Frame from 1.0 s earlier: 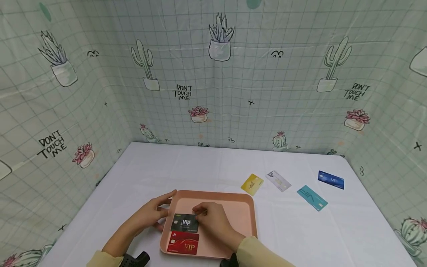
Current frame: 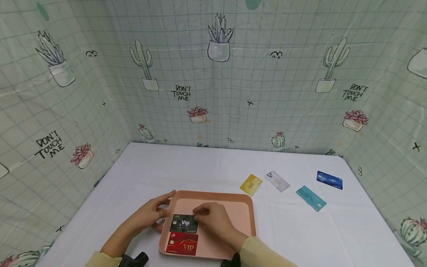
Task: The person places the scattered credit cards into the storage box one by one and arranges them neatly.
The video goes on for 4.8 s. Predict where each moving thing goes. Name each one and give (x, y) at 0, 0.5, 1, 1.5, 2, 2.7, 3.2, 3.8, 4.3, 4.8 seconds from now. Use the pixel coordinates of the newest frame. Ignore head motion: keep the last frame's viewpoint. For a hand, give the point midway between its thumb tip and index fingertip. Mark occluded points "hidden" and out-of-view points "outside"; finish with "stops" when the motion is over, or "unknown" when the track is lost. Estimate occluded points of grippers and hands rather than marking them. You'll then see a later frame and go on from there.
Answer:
right hand: (196, 214) (201, 213) (209, 210) (218, 207) (228, 202) (245, 193) (260, 193) (283, 196) (304, 197) (319, 198)

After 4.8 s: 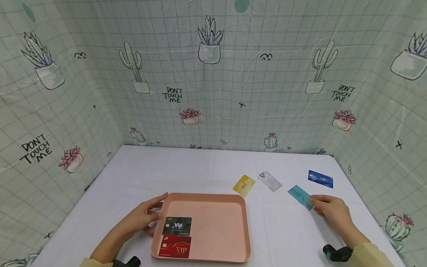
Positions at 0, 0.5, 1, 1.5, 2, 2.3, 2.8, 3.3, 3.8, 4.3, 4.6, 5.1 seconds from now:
teal VIP card: (302, 197) (302, 197) (302, 196) (299, 199) (294, 200) (292, 201) (285, 199) (270, 195) (258, 195) (243, 199) (236, 201) (225, 198)
right hand: (310, 196) (311, 197) (308, 198) (306, 201) (302, 201) (300, 199) (295, 198) (283, 197) (271, 198) (258, 202) (250, 202) (242, 194)

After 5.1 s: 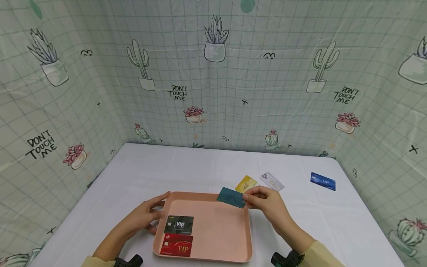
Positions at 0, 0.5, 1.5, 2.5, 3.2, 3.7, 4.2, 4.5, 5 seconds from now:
teal VIP card: (232, 197) (226, 196) (226, 198) (218, 206) (212, 202) (205, 204) (198, 206) (194, 206) (186, 205)
right hand: (245, 194) (239, 193) (228, 200) (228, 197) (222, 203) (213, 206) (209, 208) (207, 208) (201, 206)

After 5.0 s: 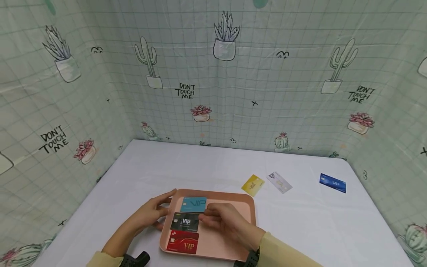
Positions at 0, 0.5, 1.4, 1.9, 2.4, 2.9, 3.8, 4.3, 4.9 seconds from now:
dark blue VIP card: (333, 183) (333, 183) (333, 183) (333, 183) (333, 183) (333, 183) (325, 179) (329, 181) (331, 183)
right hand: (208, 206) (206, 205) (212, 199) (228, 186) (250, 178) (286, 177) (327, 179) (331, 181) (337, 183)

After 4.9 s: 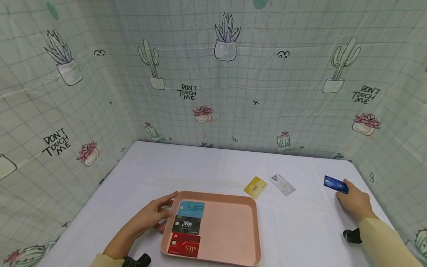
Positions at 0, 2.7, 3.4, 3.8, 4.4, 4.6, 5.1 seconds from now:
dark blue VIP card: (336, 185) (324, 211) (302, 189) (305, 190) (277, 180) (273, 186) (255, 190)
right hand: (342, 185) (328, 199) (312, 184) (306, 177) (281, 169) (272, 172) (259, 183)

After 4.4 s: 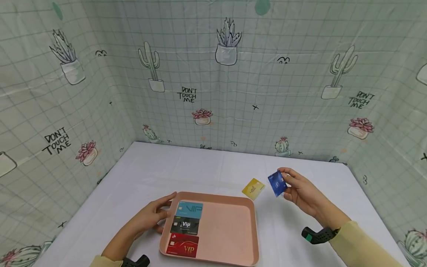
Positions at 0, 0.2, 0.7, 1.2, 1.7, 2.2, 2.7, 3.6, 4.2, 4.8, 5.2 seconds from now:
dark blue VIP card: (278, 183) (274, 189) (257, 193) (254, 198) (240, 214) (237, 224) (237, 233) (239, 247) stops
right hand: (281, 171) (272, 175) (259, 186) (255, 186) (238, 200) (233, 211) (230, 221) (232, 234) (233, 234) (233, 233) (238, 217)

